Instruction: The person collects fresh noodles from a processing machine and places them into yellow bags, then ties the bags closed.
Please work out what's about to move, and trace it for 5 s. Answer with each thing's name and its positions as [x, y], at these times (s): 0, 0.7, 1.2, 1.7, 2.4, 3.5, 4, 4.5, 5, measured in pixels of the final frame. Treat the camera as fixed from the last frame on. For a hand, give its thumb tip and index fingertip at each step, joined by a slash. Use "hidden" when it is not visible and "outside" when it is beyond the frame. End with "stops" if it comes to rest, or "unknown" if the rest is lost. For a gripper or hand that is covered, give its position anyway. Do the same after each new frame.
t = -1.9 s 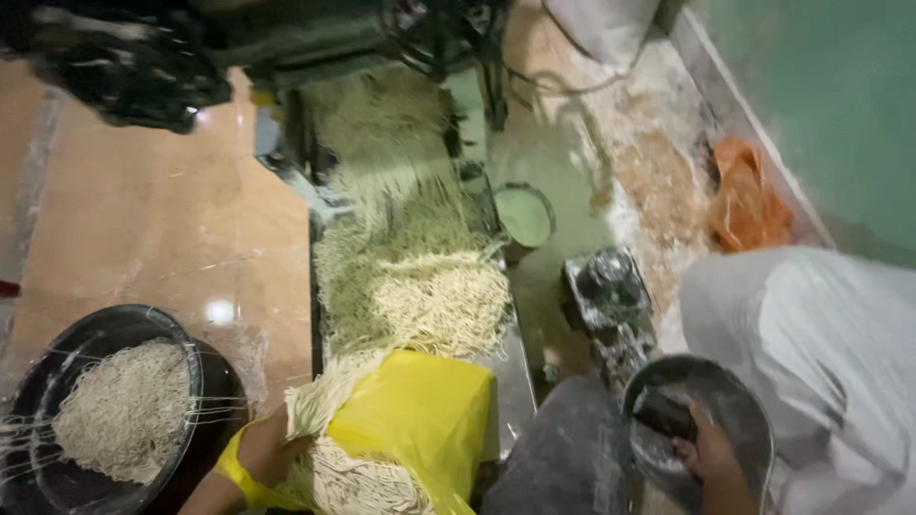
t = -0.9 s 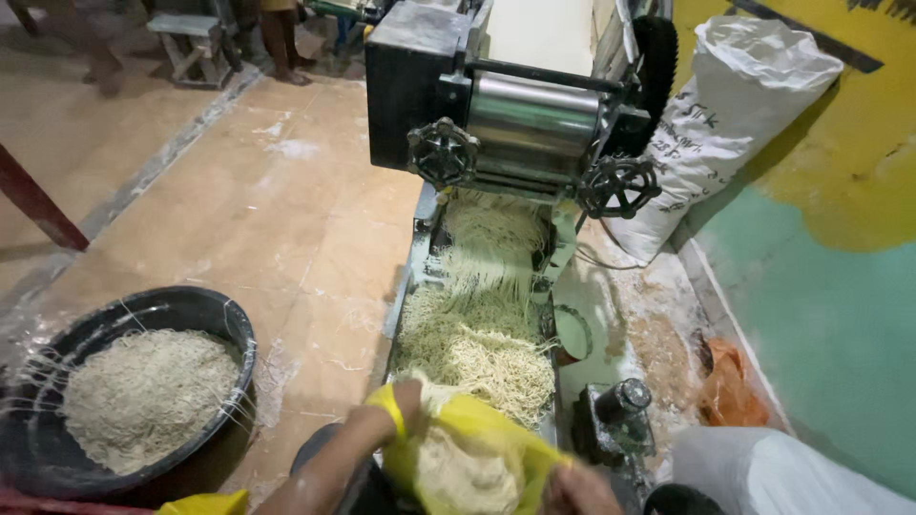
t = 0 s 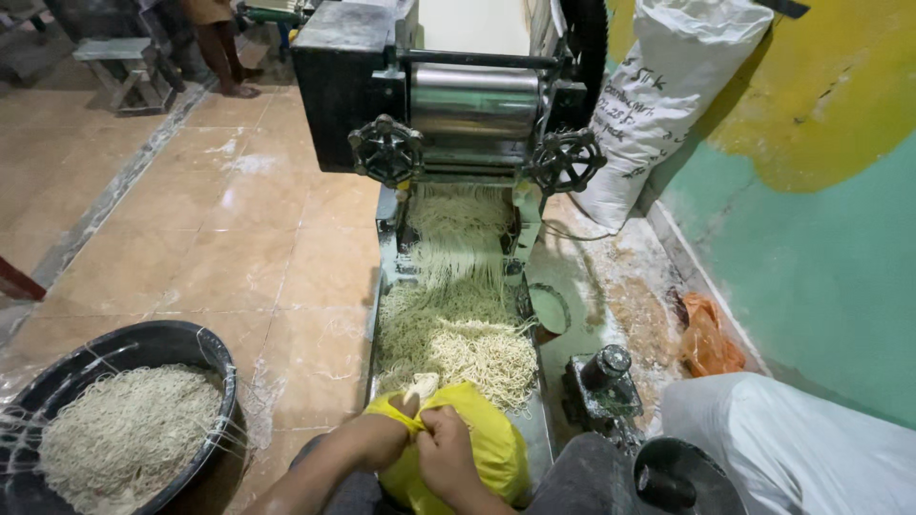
yellow plastic bag: [461, 446] [554, 429] [765, 472] [725, 481] [715, 482] stops
bundle of fresh noodles: [421, 389] [513, 380] [633, 453] [635, 472] [635, 470] [503, 447] [538, 470] [557, 418] [528, 416]
left hand: [396, 449]/[418, 408] [526, 363]/[539, 359] [559, 484]/[560, 476] outside/[571, 492] [597, 502]/[598, 481] [358, 368]/[344, 398] [509, 467]/[516, 465] [502, 424]/[519, 387] [472, 401]/[497, 365]
right hand: [423, 444]/[428, 451] [652, 393]/[654, 384] [827, 428]/[847, 450] [761, 494]/outside [644, 512]/[655, 450] [589, 512]/[582, 497] outside/[561, 506] [574, 499]/[574, 493] [612, 509]/[600, 483]

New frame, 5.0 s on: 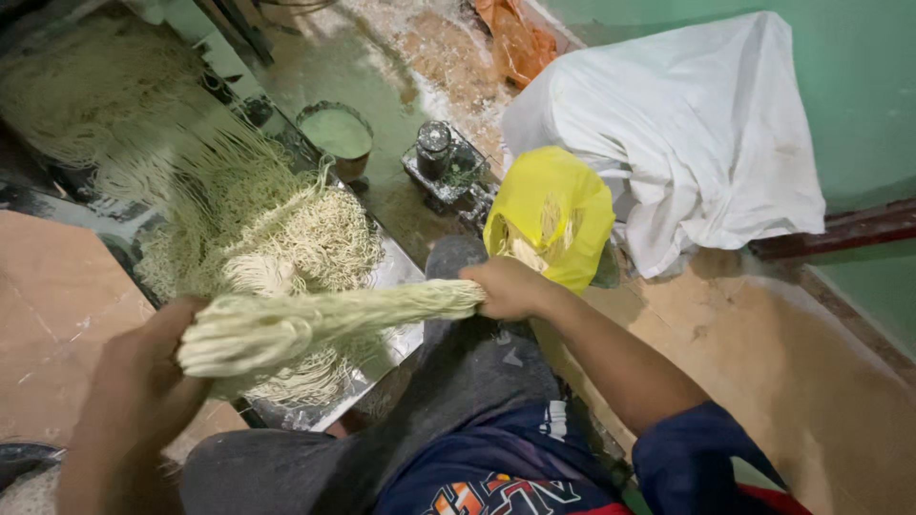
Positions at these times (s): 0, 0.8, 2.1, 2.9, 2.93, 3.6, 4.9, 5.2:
yellow plastic bag: [551, 215] [551, 215] [551, 215] [554, 212] [556, 210] [579, 186] [579, 147] [393, 236]
bundle of fresh noodles: [336, 315] [520, 233] [552, 207] [595, 194] [594, 187] [594, 233] [595, 148] [378, 244]
left hand: [246, 370]/[244, 308] [466, 299]/[460, 284] [410, 248]/[380, 199] [586, 198]/[587, 184] [586, 195]/[583, 174] [587, 250]/[602, 234] [456, 99]/[448, 93] [256, 330]/[259, 377]
right hand: [473, 317]/[454, 299] [586, 212]/[573, 170] [586, 183]/[607, 169] [595, 270]/[594, 250] [599, 269]/[598, 247] [631, 287]/[620, 282] [712, 150]/[705, 156] [634, 127]/[599, 114]

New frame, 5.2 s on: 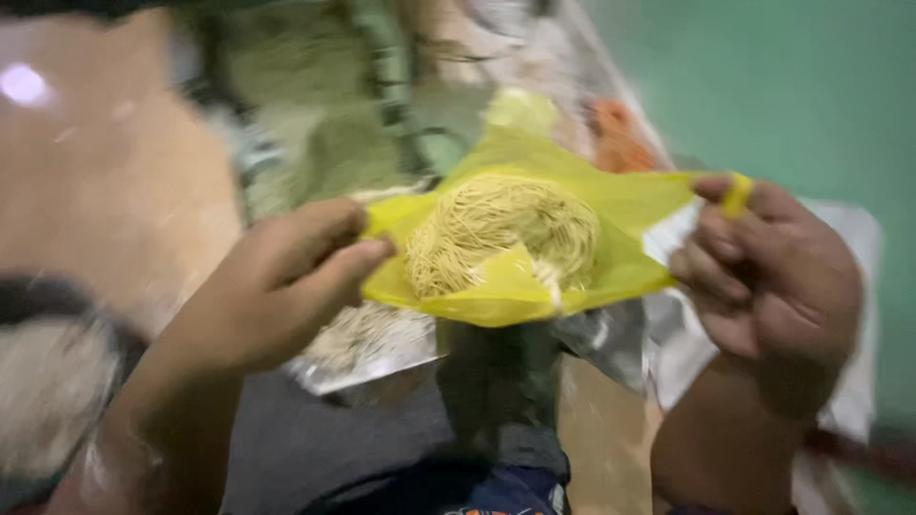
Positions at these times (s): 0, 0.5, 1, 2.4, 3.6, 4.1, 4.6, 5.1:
yellow plastic bag: [508, 236] [309, 350] [294, 352] [326, 347] [332, 356] [331, 364] [335, 362] [337, 357]
bundle of fresh noodles: [501, 233] [296, 349] [281, 355] [356, 340] hidden hidden hidden hidden
left hand: [386, 256]/[369, 292] [199, 341]/[190, 338] [246, 352]/[256, 344] [352, 392]/[354, 376] [267, 389]/[272, 363] [338, 348]/[337, 330] [322, 352]/[309, 352] [339, 357]/[331, 362]
right hand: [729, 229]/[704, 211] [383, 303]/[368, 291] [356, 306]/[341, 295] [375, 302]/[368, 293] [323, 345]/[302, 320] [298, 353]/[281, 353] [305, 355]/[308, 356] [331, 356]/[319, 344]

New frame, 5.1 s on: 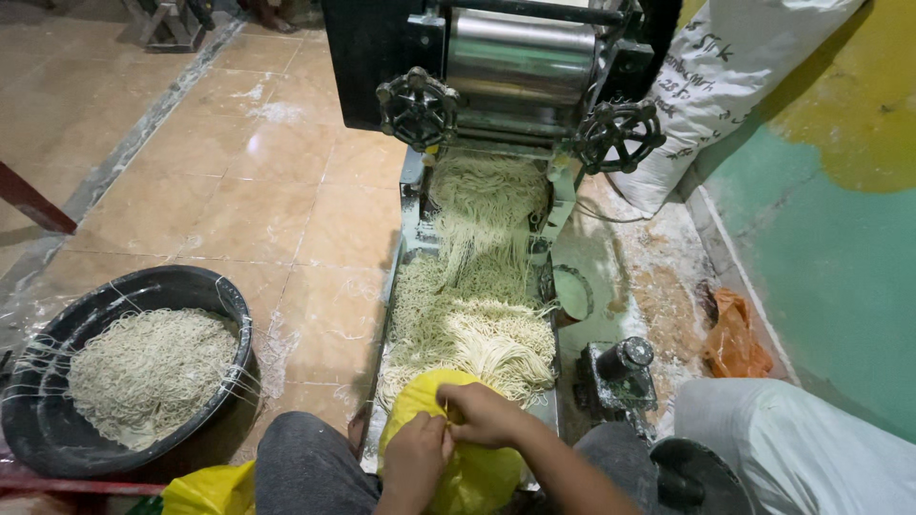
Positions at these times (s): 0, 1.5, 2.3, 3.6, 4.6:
yellow plastic bag: [451, 441] [448, 427] [454, 427] [460, 415] [469, 433]
left hand: [450, 441]/[442, 442] [446, 420]/[446, 410] [432, 411]/[431, 414] [418, 419]/[401, 429] [432, 423]/[427, 430]
right hand: [457, 437]/[453, 422] [439, 399]/[448, 393] [486, 431]/[485, 427] [529, 430]/[553, 449] [532, 412]/[552, 435]

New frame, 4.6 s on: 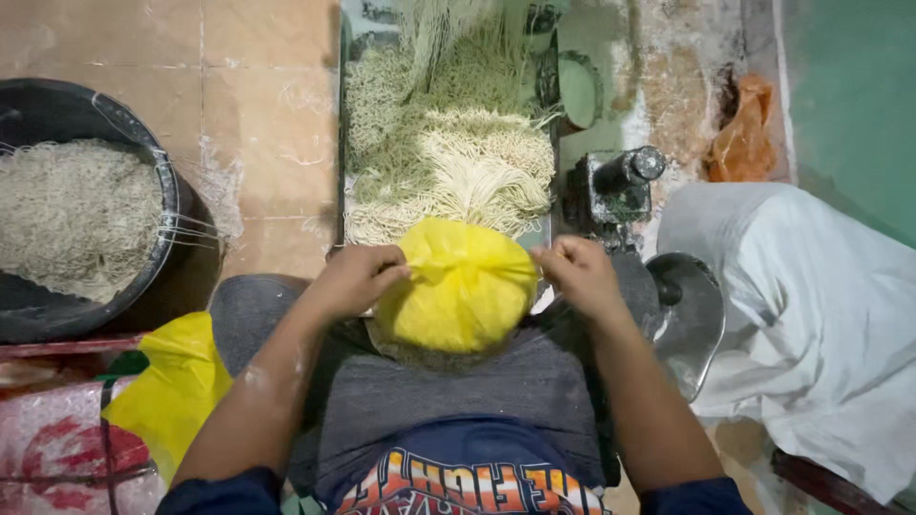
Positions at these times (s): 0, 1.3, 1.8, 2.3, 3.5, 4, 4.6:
yellow plastic bag: [455, 286] [453, 283] [455, 283] [451, 281] outside [749, 189] [662, 286]
left hand: [410, 279]/[405, 285] [462, 296]/[456, 294] [466, 298]/[451, 309] [438, 326]/[426, 307] [265, 329]/[256, 315] unknown
right hand: [531, 258]/[554, 282] [479, 294]/[469, 271] [476, 295]/[474, 294] [467, 301]/[469, 267] outside/[667, 57] [803, 176]/[771, 198] [686, 303]/[691, 306]

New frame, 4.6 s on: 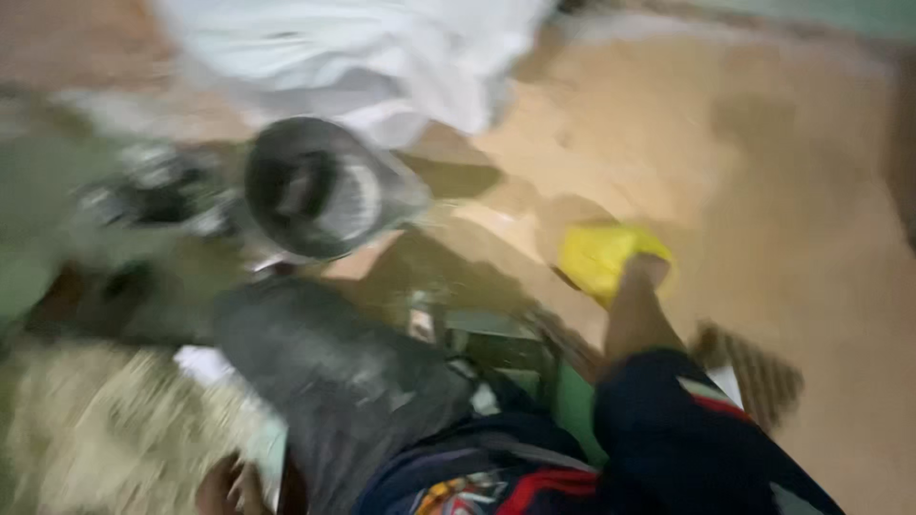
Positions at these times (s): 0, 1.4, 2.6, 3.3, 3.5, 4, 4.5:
heap of loose noodles: hidden [287, 131] [307, 173] stops
left hand: [247, 470]/[238, 461] [236, 133]/[241, 136] outside outside outside outside outside
right hand: [636, 267]/[646, 266] [254, 83]/[295, 61] [397, 294]/[407, 258] [248, 425]/[261, 374] [260, 426]/[269, 377] outside [215, 463]/[220, 407]

